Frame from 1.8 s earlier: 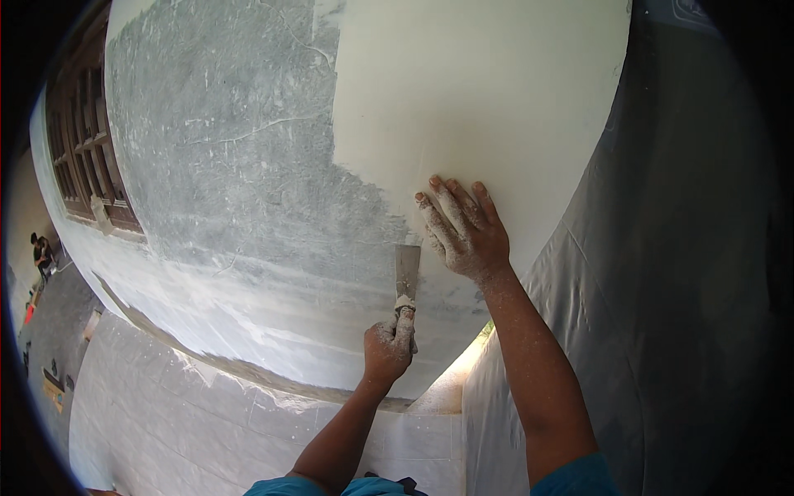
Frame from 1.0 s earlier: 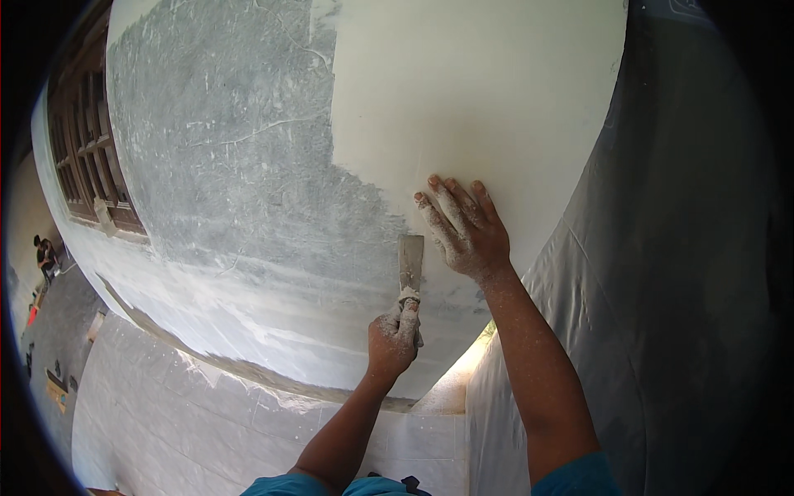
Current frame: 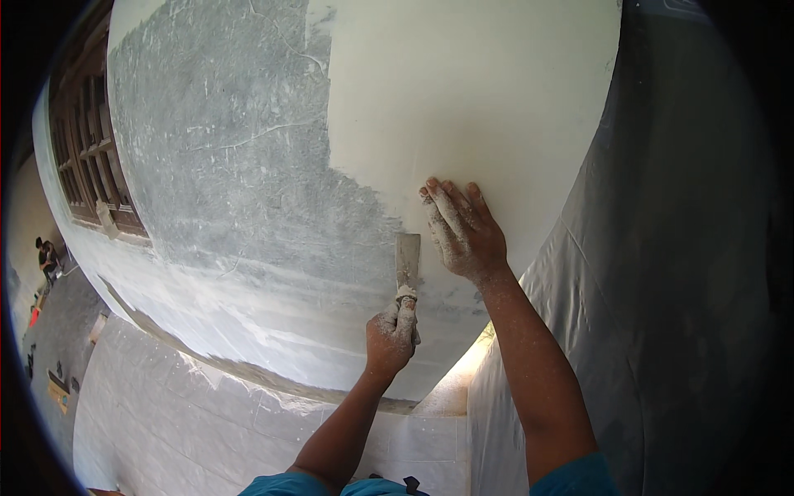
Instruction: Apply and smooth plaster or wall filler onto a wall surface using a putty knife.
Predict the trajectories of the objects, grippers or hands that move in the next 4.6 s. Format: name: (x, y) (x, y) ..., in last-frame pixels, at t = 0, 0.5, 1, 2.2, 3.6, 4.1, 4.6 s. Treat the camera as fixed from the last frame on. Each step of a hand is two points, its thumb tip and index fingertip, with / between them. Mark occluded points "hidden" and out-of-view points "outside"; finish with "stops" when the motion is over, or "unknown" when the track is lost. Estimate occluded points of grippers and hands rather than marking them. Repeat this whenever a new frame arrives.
metal putty knife with black and yellow handle: (407, 281) (409, 274) (402, 290) (396, 300) (406, 265) (408, 269) (415, 274)
left hand: (412, 299)/(413, 324) (411, 296)/(414, 323) (405, 305)/(406, 333) (403, 312)/(404, 337) (360, 233)/(386, 205) (360, 236)/(388, 198) unknown
right hand: (441, 224)/(424, 193) (442, 223)/(425, 194) (441, 223)/(423, 194) (439, 223)/(423, 194) (392, 300)/(418, 278) (395, 299)/(424, 278) (400, 307)/(426, 285)

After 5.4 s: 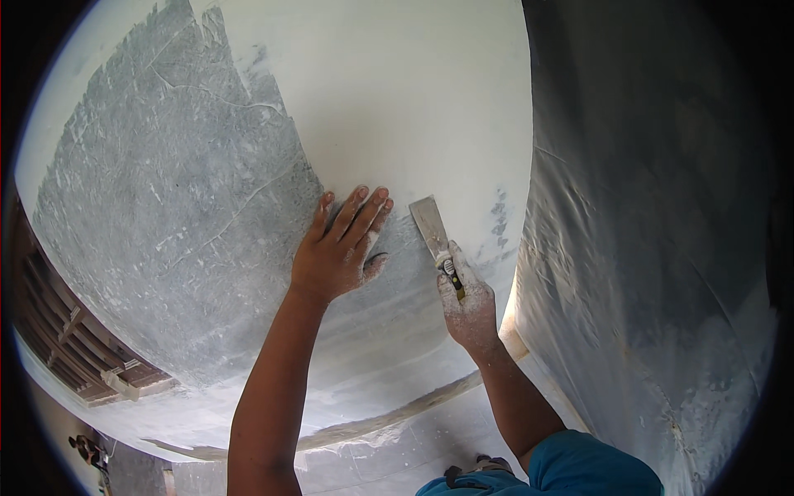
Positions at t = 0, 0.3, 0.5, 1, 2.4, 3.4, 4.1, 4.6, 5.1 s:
metal putty knife with black and yellow handle: (440, 246) (439, 248) (441, 265) (434, 247) (437, 223) (430, 218) (431, 232) (430, 240) (425, 207)
right hand: (444, 283)/(452, 253) (444, 283)/(452, 254) (445, 291)/(454, 261) (440, 285)/(450, 252) (442, 262)/(454, 224) (436, 250)/(447, 215) (434, 262)/(446, 228) (434, 269)/(446, 234) (432, 243)/(443, 207)

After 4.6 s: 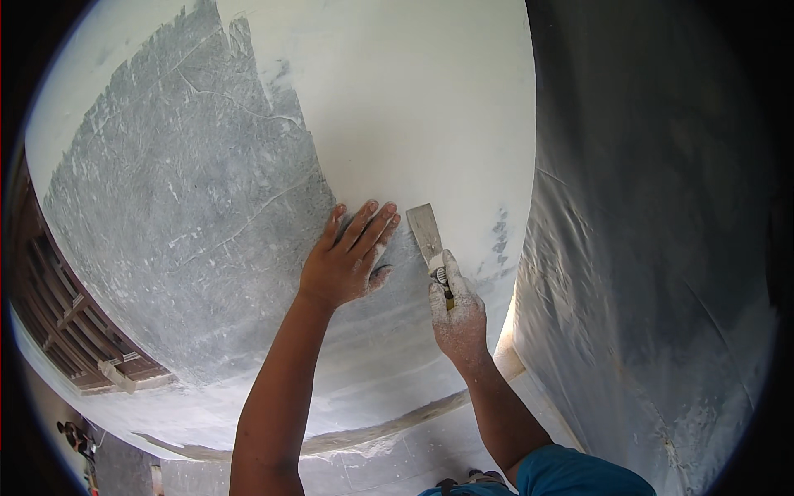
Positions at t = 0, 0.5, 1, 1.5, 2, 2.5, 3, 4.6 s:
metal putty knife with black and yellow handle: (433, 253) (430, 222) (438, 276) (433, 260) (435, 279) (441, 282) (443, 279) (442, 269)
right hand: (436, 281)/(449, 248) (435, 256)/(447, 223) (440, 305)/(451, 274) (437, 296)/(447, 263) (437, 304)/(447, 273) (442, 312)/(451, 286) (445, 306)/(455, 278) (443, 296)/(454, 266)

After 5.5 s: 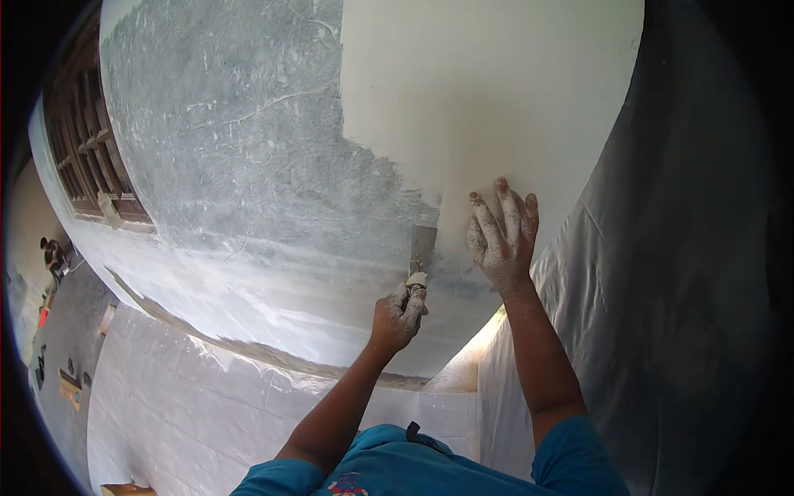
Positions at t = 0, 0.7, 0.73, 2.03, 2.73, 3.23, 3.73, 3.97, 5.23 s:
metal putty knife with black and yellow handle: (418, 269) (419, 283) (417, 288) (363, 279) (292, 278) (264, 272) (266, 284) (259, 290) (251, 296)
left hand: (421, 293)/(420, 299) (423, 304)/(421, 323) (423, 306)/(421, 324) (357, 293)/(372, 296) (263, 287)/(255, 256) (253, 290)/(240, 259) (237, 278)/(231, 254) (230, 271)/(224, 247) (235, 287)/(231, 265)
right hand: (476, 219)/(475, 195) (471, 228)/(469, 202) (471, 228)/(469, 203) (365, 303)/(371, 273) (293, 302)/(300, 275) (271, 295)/(271, 269) (265, 303)/(271, 277) (254, 305)/(269, 283) (244, 312)/(260, 293)

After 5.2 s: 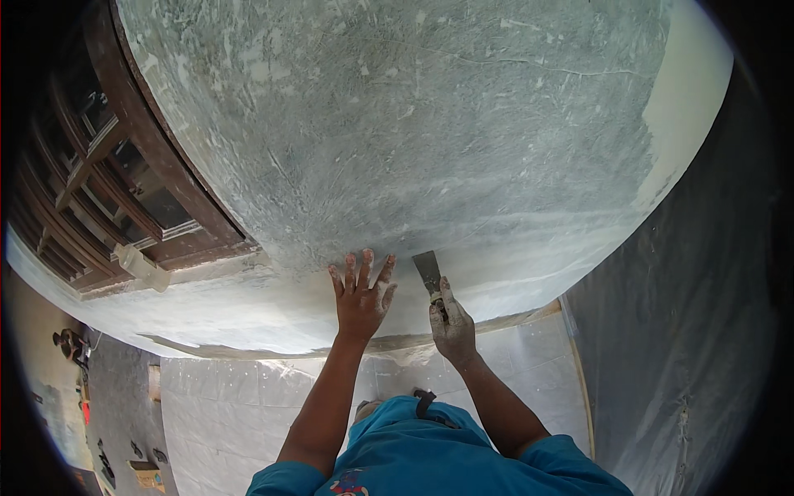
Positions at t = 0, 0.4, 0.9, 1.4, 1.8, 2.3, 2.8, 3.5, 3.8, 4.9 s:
metal putty knife with black and yellow handle: (434, 286) (418, 255) (411, 296) (381, 294) (361, 298) (352, 298) (343, 279) (334, 297) (330, 302) (327, 305)
left hand: (392, 285)/(392, 259) (386, 284)/(378, 254) (363, 283)/(365, 259) (330, 283)/(288, 256) (320, 277)/(282, 249) (311, 271)/(292, 248) (298, 275)/(291, 251) (298, 276)/(294, 254) (289, 278)/(290, 257) (281, 278)/(276, 264)
right hand: (433, 308)/(445, 278) (422, 284)/(432, 249) (411, 312)/(427, 284) (378, 314)/(390, 284) (356, 319)/(371, 289) (347, 318)/(367, 289) (338, 306)/(354, 274) (329, 317)/(346, 289) (324, 320)/(343, 293) (329, 328)/(334, 296)

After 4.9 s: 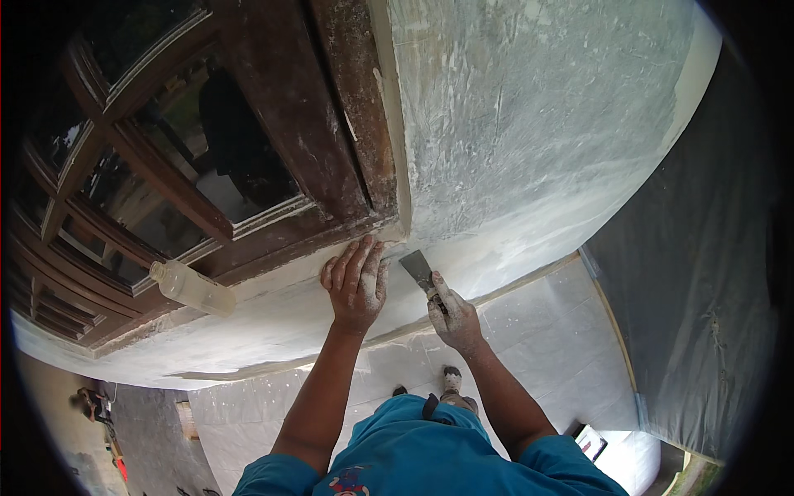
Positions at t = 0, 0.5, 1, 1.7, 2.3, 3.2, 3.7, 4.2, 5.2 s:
metal putty knife with black and yellow handle: (427, 283) (428, 270) (430, 244) (400, 244) (400, 249) (381, 252) (377, 252) (376, 254) (385, 254)
left hand: (382, 263)/(378, 246) (367, 272)/(373, 255) (342, 281)/(329, 265) (346, 283)/(331, 265) (333, 280)/(325, 267) stops
right hand: (432, 307)/(436, 271) (442, 297)/(439, 258) (457, 257)/(443, 237) (430, 252)/(413, 235) (426, 256)/(415, 239) (420, 257)/(412, 242) (417, 257)/(407, 244) (418, 256)/(409, 242) (421, 259)/(422, 240)

